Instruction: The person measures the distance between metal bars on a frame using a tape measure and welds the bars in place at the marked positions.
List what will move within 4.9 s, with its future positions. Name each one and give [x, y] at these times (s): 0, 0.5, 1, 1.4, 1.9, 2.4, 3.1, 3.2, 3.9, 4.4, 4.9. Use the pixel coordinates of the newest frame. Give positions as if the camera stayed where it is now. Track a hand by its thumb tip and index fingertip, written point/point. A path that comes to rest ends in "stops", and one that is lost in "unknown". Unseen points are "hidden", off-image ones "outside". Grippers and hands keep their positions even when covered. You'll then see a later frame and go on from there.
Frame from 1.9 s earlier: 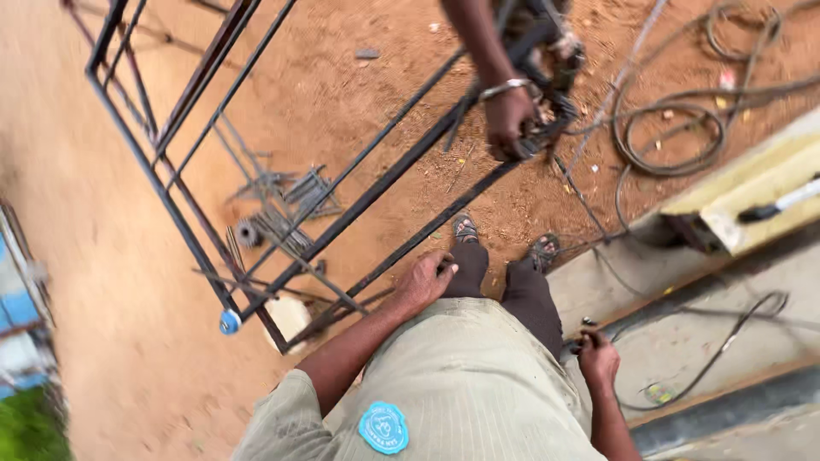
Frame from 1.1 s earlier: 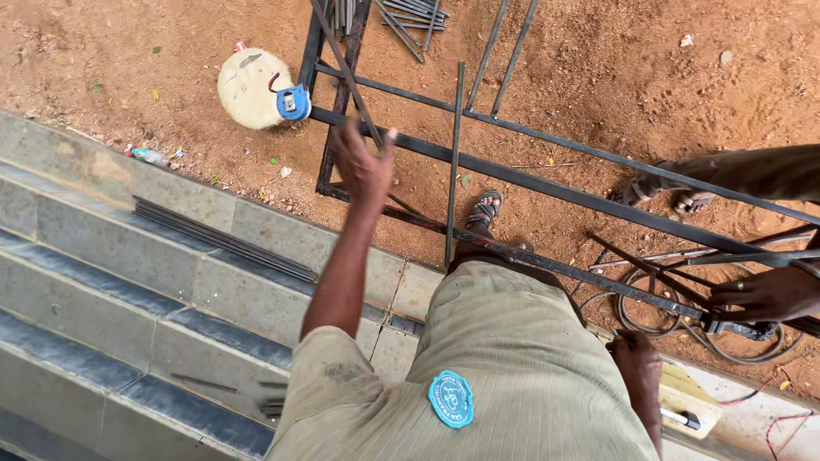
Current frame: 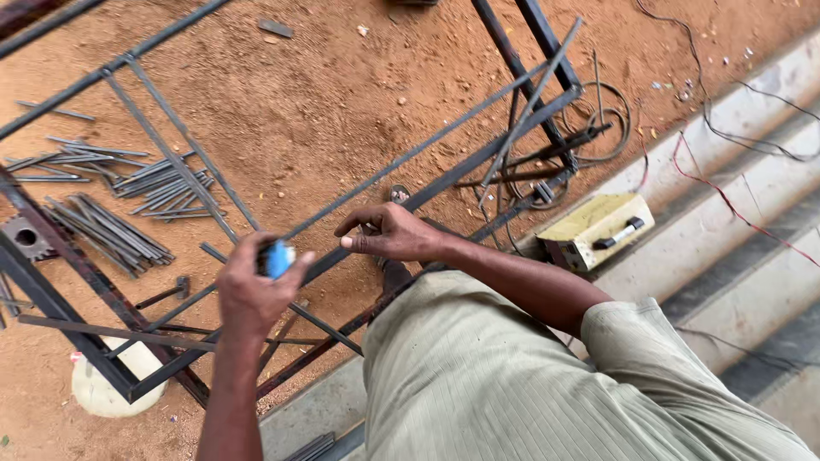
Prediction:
blue tape measure: [274, 259] [328, 163] [231, 57] [240, 44] [231, 32] [216, 10] [215, 2] [215, 0] [195, 31] [193, 25] [192, 14]
left hand: [302, 259]/[268, 237] [364, 195]/[313, 149] [233, 117]/[220, 112] [247, 95]/[234, 91] [239, 82]/[228, 80] [221, 67]/[212, 66] [222, 65]/[212, 65] [222, 63]/[213, 64] [216, 60]/[207, 58] [215, 55]/[206, 54] [214, 46]/[204, 44]
right hand: [348, 242]/[346, 233] [343, 188]/[345, 182] outside outside outside outside outside outside outside outside outside/[344, 7]

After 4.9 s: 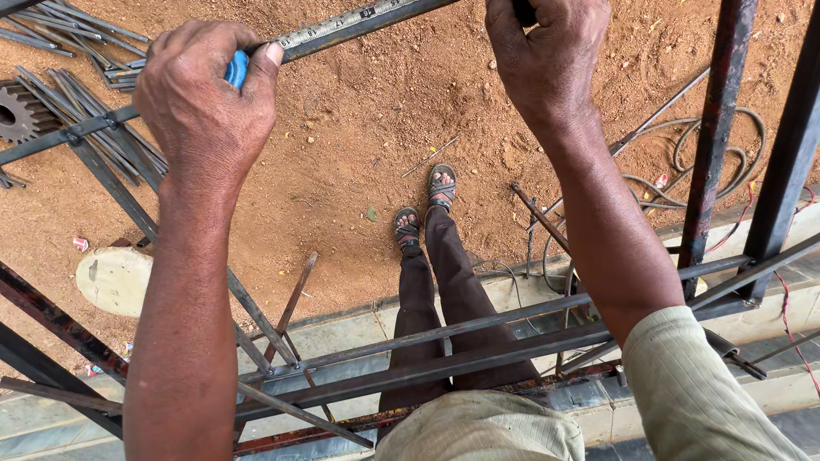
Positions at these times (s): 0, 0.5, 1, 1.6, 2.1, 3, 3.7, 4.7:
blue tape measure: [236, 70] [239, 70] [241, 71] [241, 72] [289, 259] [367, 311] [383, 294] [369, 304]
small white chalk piece: hidden hidden hidden [520, 20] [516, 302] [540, 295] [540, 296] [526, 283]
left hand: [268, 57]/[252, 57] [272, 58]/[253, 61] [274, 58]/[257, 61] [273, 61]/[257, 62] [317, 249]/[305, 243] [389, 308]/[376, 299] [400, 293]/[391, 286] [392, 298]/[381, 293]
right hand: outside/[513, 23] outside/[510, 25] outside/[513, 29] [514, 20]/[514, 16] [518, 307]/[524, 291] [542, 300]/[546, 292] [546, 306]/[552, 290] [528, 288]/[534, 282]

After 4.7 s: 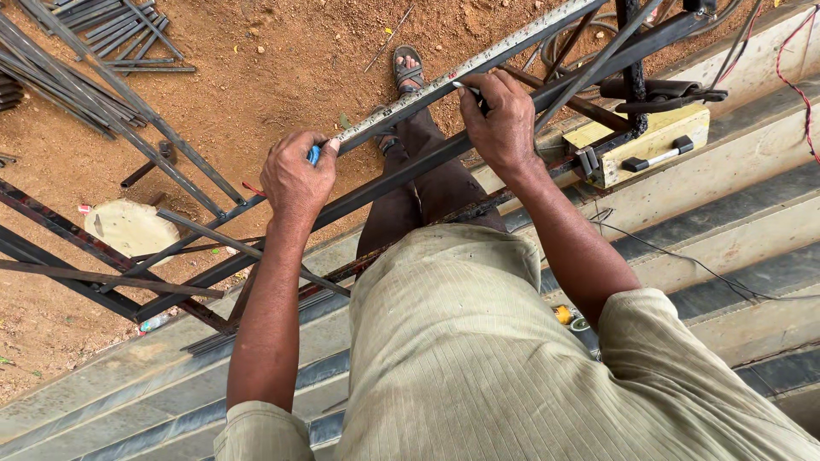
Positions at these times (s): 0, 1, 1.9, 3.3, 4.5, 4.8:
blue tape measure: [313, 155] [314, 151] [318, 148] [323, 148] [283, 296] [273, 340]
small white chalk piece: [459, 86] [457, 83] [462, 80] [475, 98] [319, 222] [334, 222]
left hand: [334, 145]/[323, 143] [334, 146]/[322, 143] [337, 143]/[323, 142] [339, 145]/[327, 142] [300, 262]/[293, 244] [276, 303]/[279, 289]
right hand: [462, 91]/[467, 82] [461, 90]/[463, 81] [467, 88]/[468, 79] [477, 105]/[480, 97] [325, 219]/[323, 213] [309, 283]/[301, 273]

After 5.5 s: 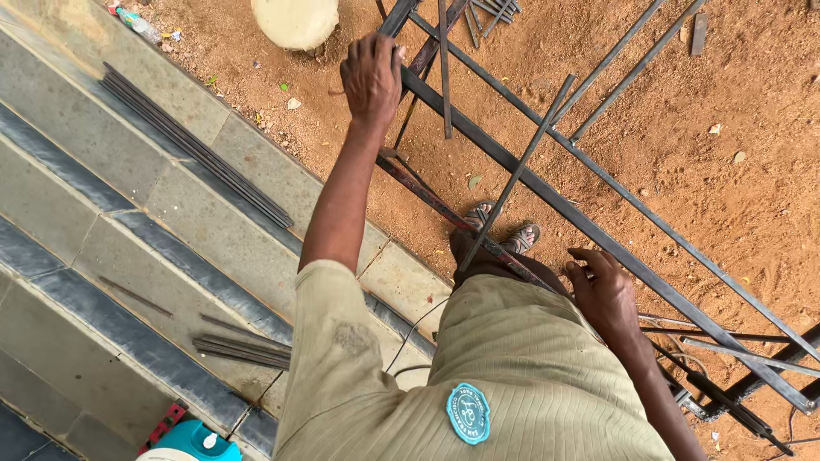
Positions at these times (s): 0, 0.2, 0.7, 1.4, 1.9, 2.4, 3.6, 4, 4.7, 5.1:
blue tape measure: [427, 126] [413, 101] [383, 45] [411, 47] stops
thin steel bar: [762, 359] [762, 359] [762, 359] [762, 359] [815, 373] [800, 295] [813, 173] [805, 173] outside outside
small white chalk piece: [581, 258] [582, 265] [609, 275] hidden hidden hidden hidden hidden hidden hidden
left hand: [395, 53]/[387, 46] [397, 30]/[388, 24] [364, 36]/[364, 28] [409, 51]/[401, 47] [652, 180]/[656, 166] [762, 312]/[752, 275] [728, 261]/[731, 234] [716, 264]/[721, 241] [733, 268]/[726, 244] [741, 271]/[727, 249]
right hand: [569, 264]/[572, 251] [581, 271]/[586, 258] [605, 282]/[612, 270] [684, 344]/[688, 345] [757, 356]/[764, 365] [762, 303]/[779, 304] [784, 186]/[797, 182] [778, 187]/[792, 183] outside outside

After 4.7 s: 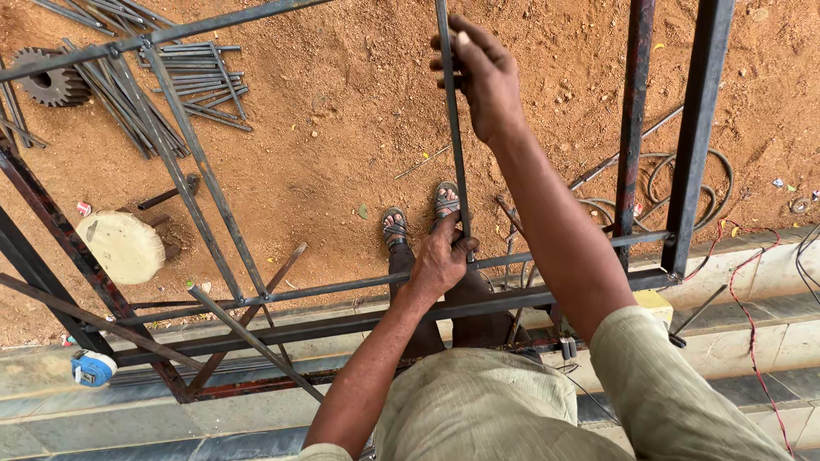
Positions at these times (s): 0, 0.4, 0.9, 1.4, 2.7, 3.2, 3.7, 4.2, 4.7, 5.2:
thin steel bar: [455, 125] [460, 131] [457, 134] [457, 132] [457, 129] [456, 114] [421, 109] [439, 117] [448, 106] [451, 107]
black welding electrode holder: [650, 321] [650, 321] [650, 321] [650, 321] [650, 321] [650, 321] [630, 324] [806, 372] outside [509, 88]
left hand: [478, 239]/[467, 215] [479, 244]/[469, 221] [478, 246]/[468, 223] [475, 252]/[471, 226] [471, 252]/[467, 228] [471, 240]/[468, 217] [458, 235]/[454, 213] [466, 232]/[464, 214] stops
right hand: [460, 44]/[452, 23] outside outside outside outside [571, 265]/[580, 260] [604, 328]/[647, 315] [811, 360]/outside outside [468, 133]/[550, 39]

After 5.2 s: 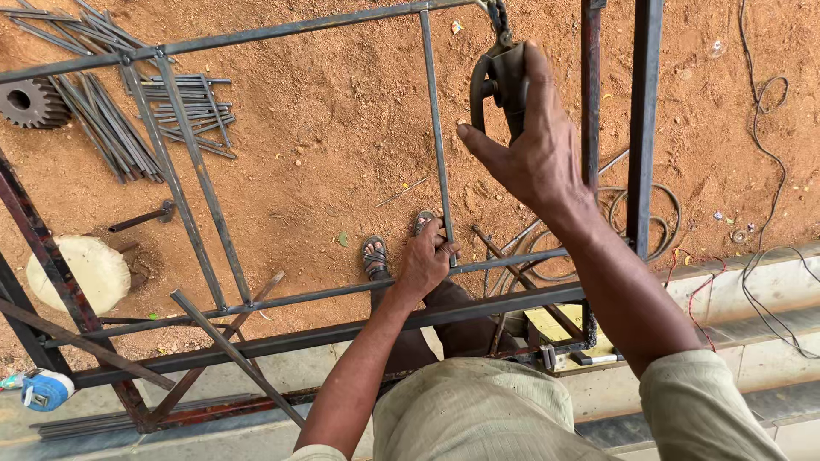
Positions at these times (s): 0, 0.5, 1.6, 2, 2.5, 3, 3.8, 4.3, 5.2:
thin steel bar: [437, 134] [441, 134] [440, 168] [444, 161] [444, 153] [450, 153] [454, 151] stops
black welding electrode holder: [505, 87] [507, 91] [502, 113] [532, 103] [523, 109] [495, 114] [493, 115] [495, 110] [515, 100]
left hand: [457, 241]/[447, 225] [460, 238]/[448, 220] [460, 256]/[454, 244] [455, 253]/[451, 239] [464, 246]/[454, 232] stops
right hand: [466, 133]/[536, 48] [472, 133]/[539, 57] [477, 159]/[536, 77] [495, 149]/[563, 70] [490, 152]/[555, 73] [470, 159]/[525, 81] [468, 158]/[521, 84] [470, 154]/[526, 79] [485, 143]/[547, 66]

